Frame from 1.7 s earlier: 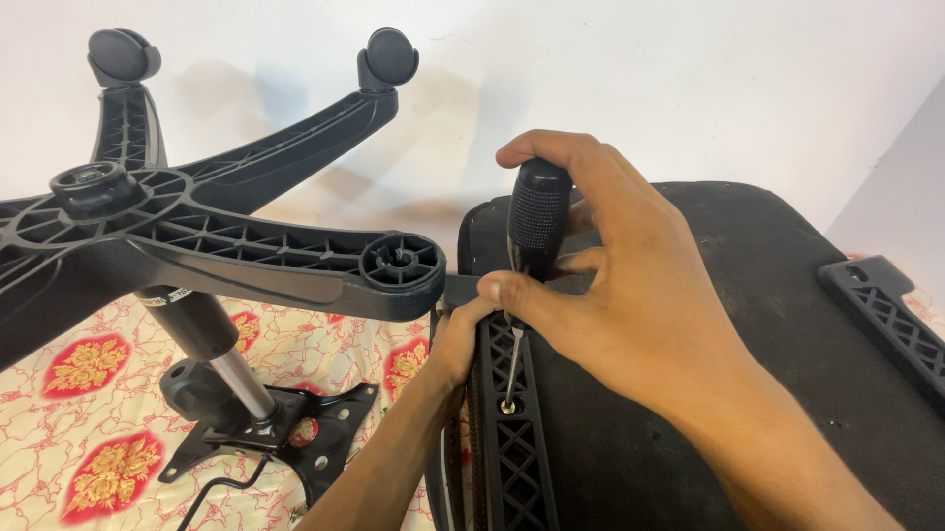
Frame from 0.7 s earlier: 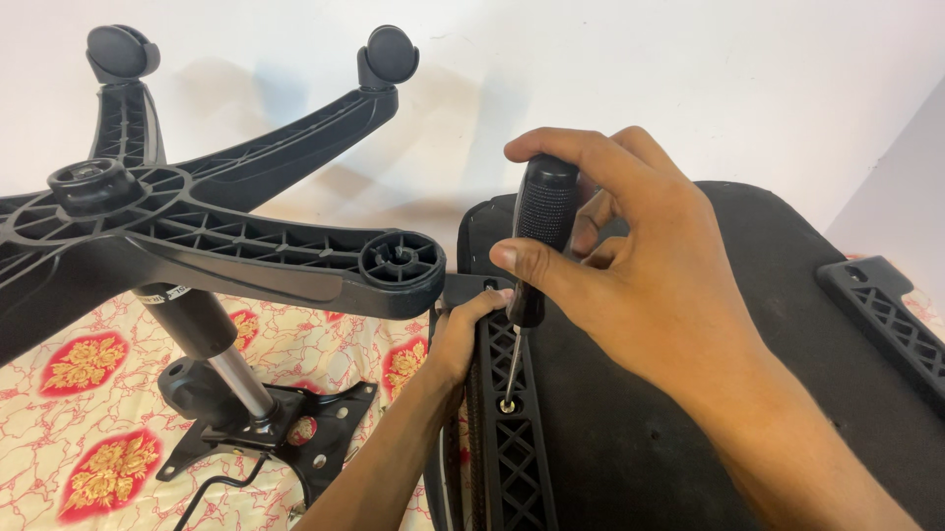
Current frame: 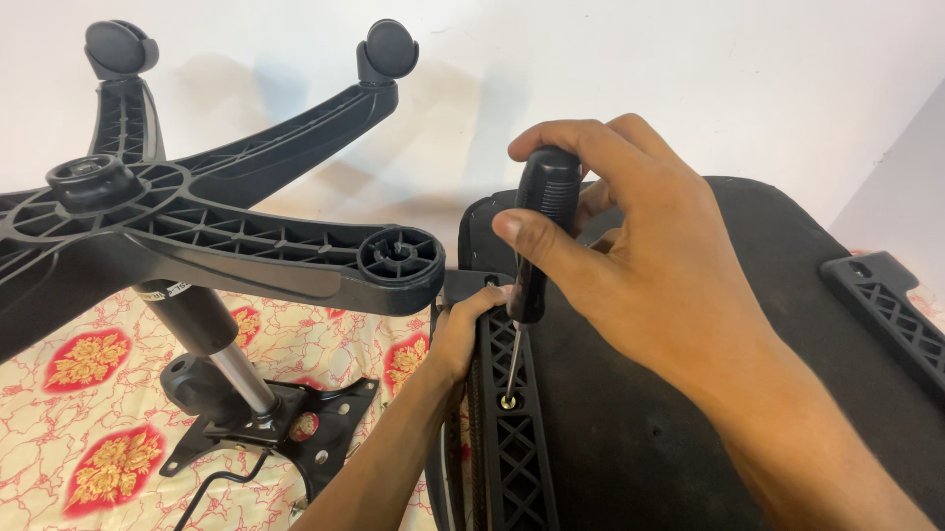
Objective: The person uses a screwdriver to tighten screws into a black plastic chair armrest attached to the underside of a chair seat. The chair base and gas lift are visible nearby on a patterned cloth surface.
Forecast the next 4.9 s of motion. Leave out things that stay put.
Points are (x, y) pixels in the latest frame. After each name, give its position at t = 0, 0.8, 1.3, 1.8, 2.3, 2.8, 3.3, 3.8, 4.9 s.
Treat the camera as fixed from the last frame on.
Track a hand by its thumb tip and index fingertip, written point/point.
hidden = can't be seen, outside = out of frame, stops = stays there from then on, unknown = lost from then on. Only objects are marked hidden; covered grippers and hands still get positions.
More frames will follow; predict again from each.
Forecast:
right hand: (502, 223)/(516, 151) (518, 243)/(555, 118) (498, 263)/(536, 121) (516, 251)/(528, 124) (506, 253)/(539, 124) (488, 268)/(515, 124) (491, 278)/(523, 134) (524, 259)/(568, 117) (515, 263)/(562, 119)

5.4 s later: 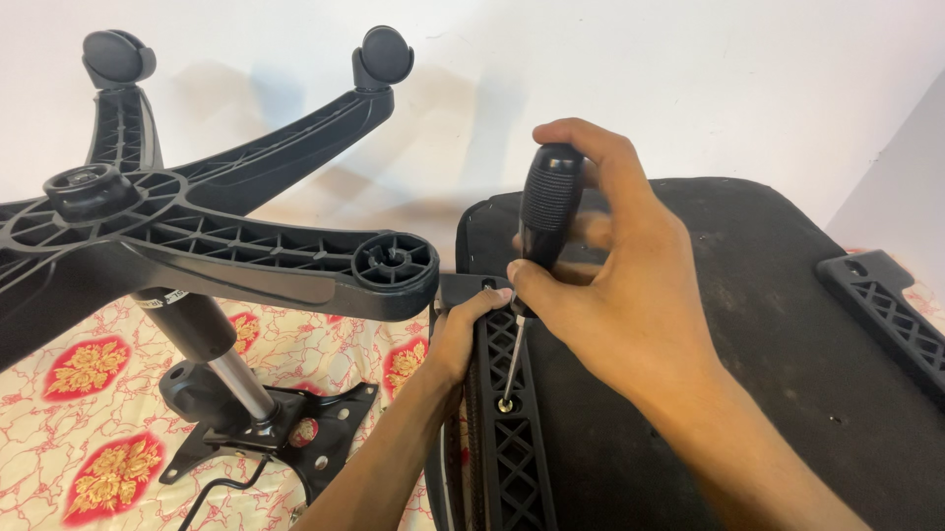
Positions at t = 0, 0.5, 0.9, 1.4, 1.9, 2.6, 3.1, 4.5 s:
black-handled screwdriver: (539, 254) (535, 251) (537, 250) (540, 249) (532, 250) (535, 250) (521, 257) (519, 253)
right hand: (522, 264)/(544, 126) (519, 266)/(543, 120) (511, 260)/(550, 123) (513, 247)/(548, 117) (508, 257)/(526, 134) (507, 253)/(533, 131) (480, 260)/(500, 145) (513, 262)/(507, 139)

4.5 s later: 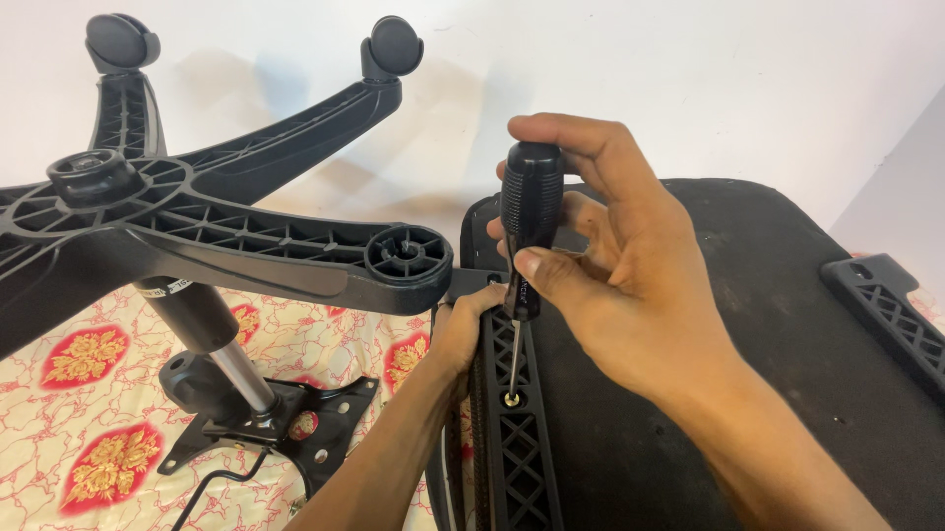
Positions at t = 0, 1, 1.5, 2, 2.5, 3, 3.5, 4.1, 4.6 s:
right hand: (521, 259)/(518, 135) (512, 251)/(529, 144) (513, 248)/(507, 147) (491, 250)/(501, 139) (499, 244)/(512, 132) (502, 268)/(501, 137) (482, 268)/(496, 158) (483, 273)/(520, 155) (518, 253)/(514, 152)

